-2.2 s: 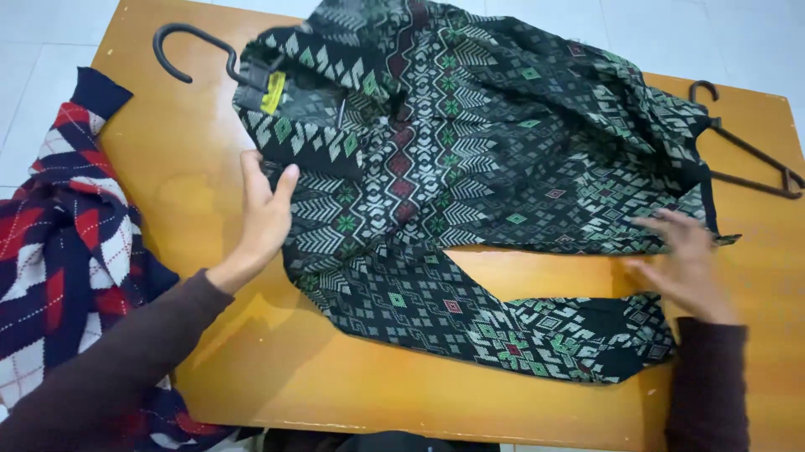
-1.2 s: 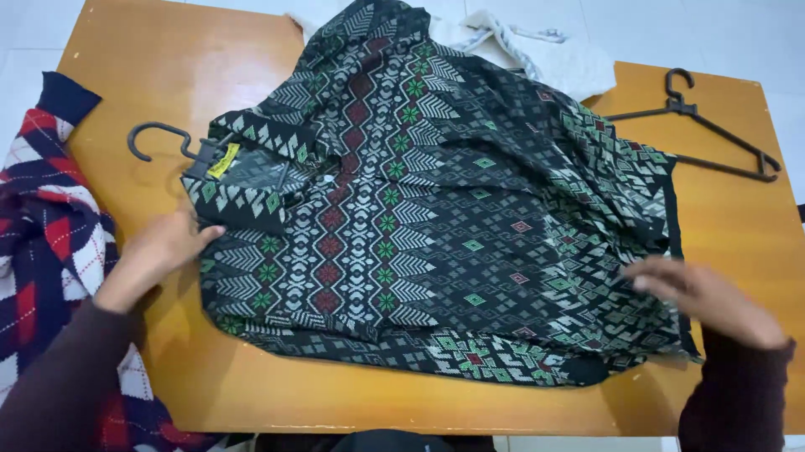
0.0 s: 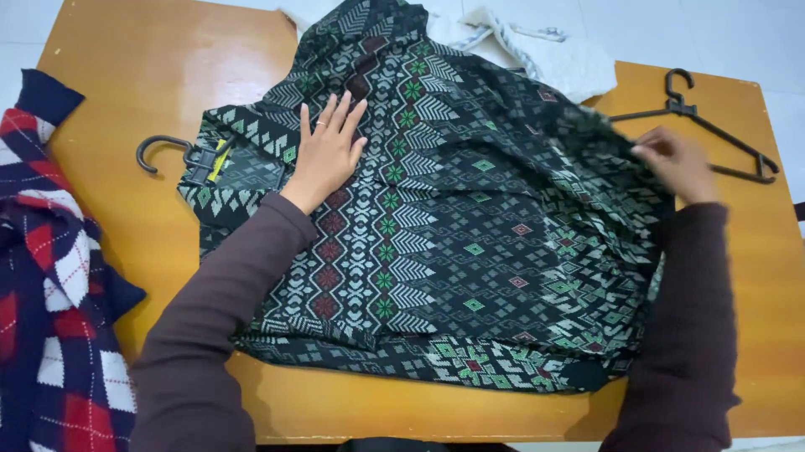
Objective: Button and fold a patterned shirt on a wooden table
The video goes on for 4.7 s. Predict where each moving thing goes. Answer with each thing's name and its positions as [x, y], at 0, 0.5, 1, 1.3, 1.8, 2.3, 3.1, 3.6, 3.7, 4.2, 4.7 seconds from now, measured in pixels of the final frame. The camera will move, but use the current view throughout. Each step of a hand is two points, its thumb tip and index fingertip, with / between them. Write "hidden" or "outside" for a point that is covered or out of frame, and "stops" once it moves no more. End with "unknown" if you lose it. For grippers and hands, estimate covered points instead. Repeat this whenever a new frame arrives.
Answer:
dark green patterned shirt on a hanger: [434, 211] [435, 210] [442, 212] [440, 211] [443, 213] [442, 215] [440, 223] stops
left hand: [364, 140]/[363, 101] [365, 140]/[363, 101] [443, 106]/[443, 66] [388, 86]/[382, 52] [450, 137]/[446, 92] [441, 194]/[450, 155] [395, 243]/[402, 204] [391, 239]/[394, 198] [391, 239]/[393, 197] [391, 238]/[392, 196] [394, 260]/[393, 213]
right hand: [635, 152]/[643, 148] [647, 86]/[660, 50] [451, 105]/[458, 69] [539, 120]/[548, 89] [584, 156]/[614, 125] [543, 186]/[542, 157] [593, 242]/[600, 215] [606, 242]/[607, 227] [611, 239]/[610, 230] [616, 254]/[620, 253] [595, 258]/[594, 223]

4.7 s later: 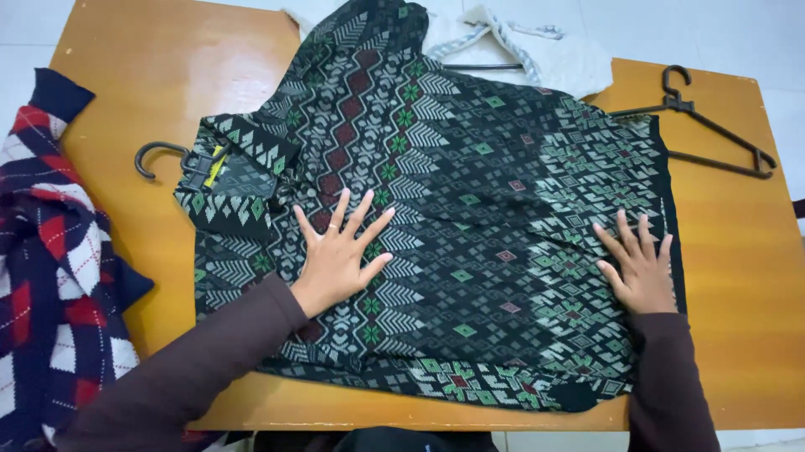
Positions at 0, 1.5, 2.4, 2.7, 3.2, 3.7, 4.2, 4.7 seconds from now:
left hand: [390, 258]/[391, 211] [383, 150]/[376, 108] [452, 153]/[463, 100] [412, 127]/[406, 72] [341, 136]/[296, 93] [425, 258]/[434, 207] [346, 228]/[342, 178] [383, 30]/outside
right hand: [597, 262]/[599, 226] [582, 193]/[602, 154] [464, 160]/[466, 111] [528, 176]/[539, 134] [633, 193]/[659, 172] [472, 259]/[462, 219] [642, 243]/[667, 216] [573, 153]/[587, 123]

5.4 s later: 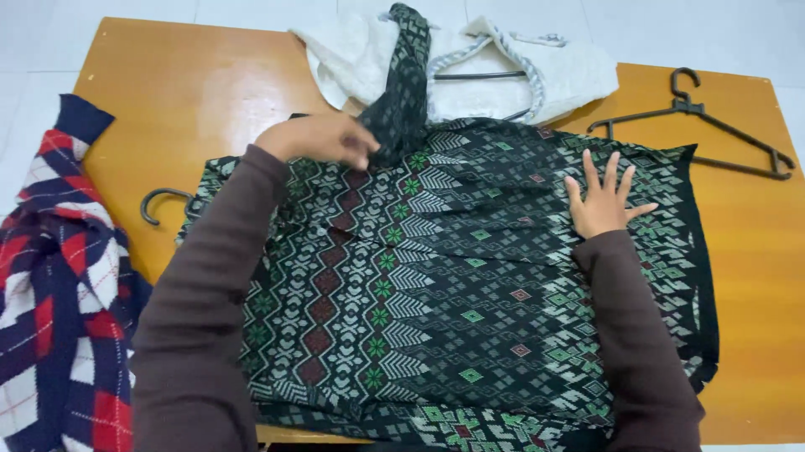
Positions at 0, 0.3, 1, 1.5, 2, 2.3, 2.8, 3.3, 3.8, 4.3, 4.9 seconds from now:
left hand: [366, 160]/[375, 146] [382, 71]/[375, 79] [416, 22]/[407, 20] [428, 240]/[449, 233] [361, 157]/[356, 118] [365, 163]/[356, 126] [370, 166]/[358, 126] [358, 162]/[359, 147] [317, 167]/[324, 162] [376, 166]/[403, 145] [413, 111]/[425, 101]
right hand: [567, 180]/[586, 153] [568, 184]/[586, 156] [569, 185]/[587, 157] [567, 185]/[585, 157] [467, 203]/[463, 164] [402, 174]/[407, 125] [720, 146]/[694, 134] [613, 305]/[615, 259] [627, 355]/[613, 320] [579, 360]/[584, 320] [545, 368]/[560, 304]

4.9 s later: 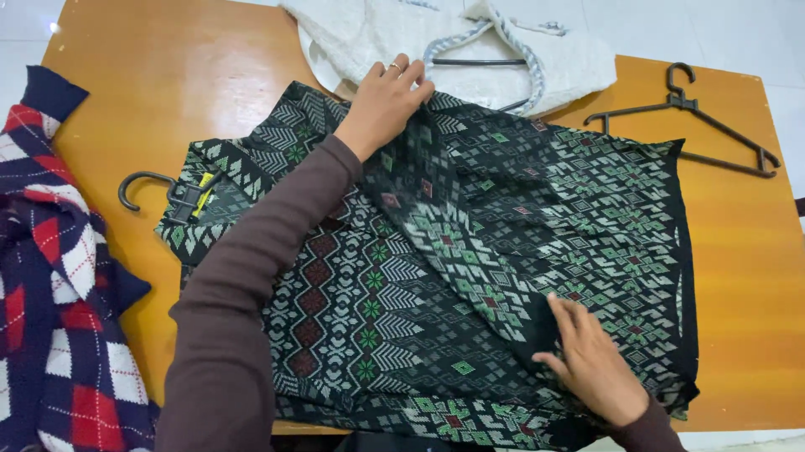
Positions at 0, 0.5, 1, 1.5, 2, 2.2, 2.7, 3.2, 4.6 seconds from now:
left hand: [409, 96]/[422, 85] [423, 71]/[423, 58] [399, 111]/[403, 67] [292, 135]/[297, 106] [301, 134]/[313, 117] [291, 134]/[296, 130] [354, 104]/[353, 85] [427, 80]/[418, 62] [404, 163]/[396, 119]
right hand: [537, 355]/[553, 293] [726, 304]/[731, 294] [638, 305]/[629, 284] [589, 267]/[603, 222] [582, 270]/[601, 222] [586, 273]/[605, 225] [578, 262]/[585, 212] [495, 252]/[485, 216] [632, 220]/[664, 199]

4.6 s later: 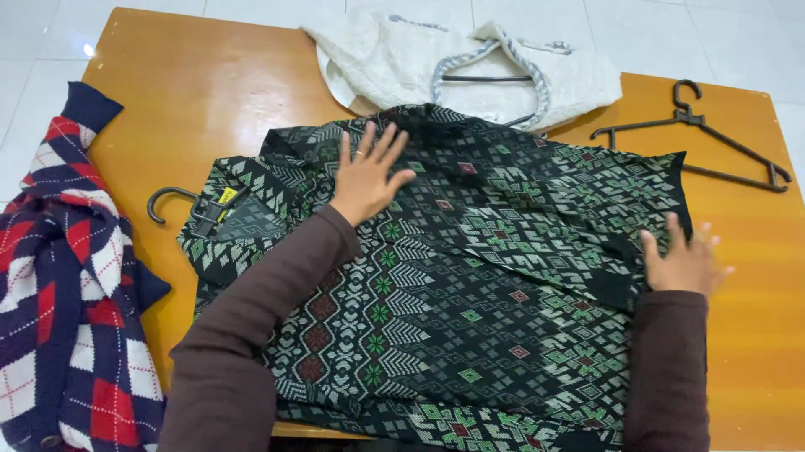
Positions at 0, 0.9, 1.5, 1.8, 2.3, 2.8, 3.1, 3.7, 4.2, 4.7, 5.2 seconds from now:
left hand: [413, 176]/[406, 134] [436, 198]/[434, 153] [414, 174]/[420, 128] [430, 185]/[445, 146] [432, 178]/[443, 131] [475, 232]/[500, 205] [421, 163]/[431, 124] [371, 130]/[344, 82] [396, 136]/[394, 83] [472, 239]/[495, 205] [426, 170]/[425, 127]
right hand: [642, 234]/[675, 213] [581, 273]/[582, 230] [540, 256]/[537, 223] [501, 292]/[490, 246] [548, 271]/[531, 250] [519, 259]/[536, 210] [536, 252]/[557, 207] [564, 245]/[593, 206] [563, 243]/[601, 201] [531, 262]/[527, 225] [580, 259]/[583, 224]

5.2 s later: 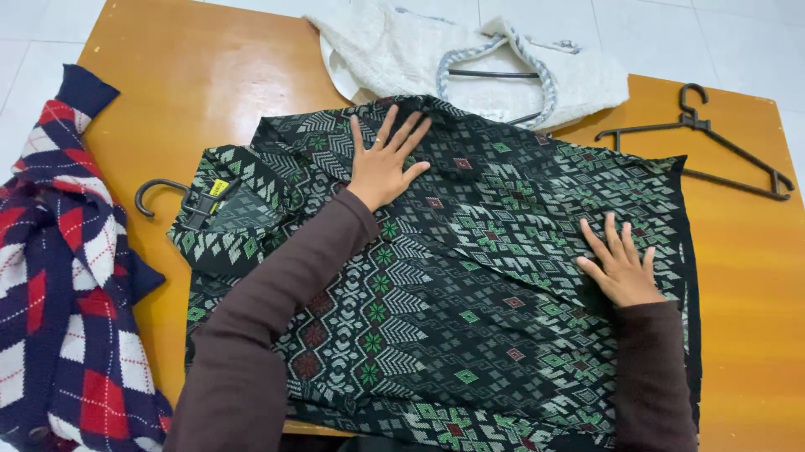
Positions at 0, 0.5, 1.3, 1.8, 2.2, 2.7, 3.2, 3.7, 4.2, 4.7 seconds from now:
left hand: [429, 166]/[429, 122] [406, 135]/[366, 92] [455, 192]/[464, 150] [382, 158]/[363, 109] [382, 162]/[349, 110] [510, 254]/[545, 223] [477, 180]/[496, 136] [394, 141]/[413, 114] [309, 171]/[303, 130] [245, 260]/[179, 229]
right hand: [581, 260]/[584, 225] [597, 270]/[603, 233] [543, 285]/[534, 244] [578, 292]/[561, 257] [600, 250]/[589, 243] [529, 263]/[555, 214] [528, 264]/[556, 215] [545, 258]/[558, 216] [587, 245]/[604, 214] [586, 245]/[604, 214]

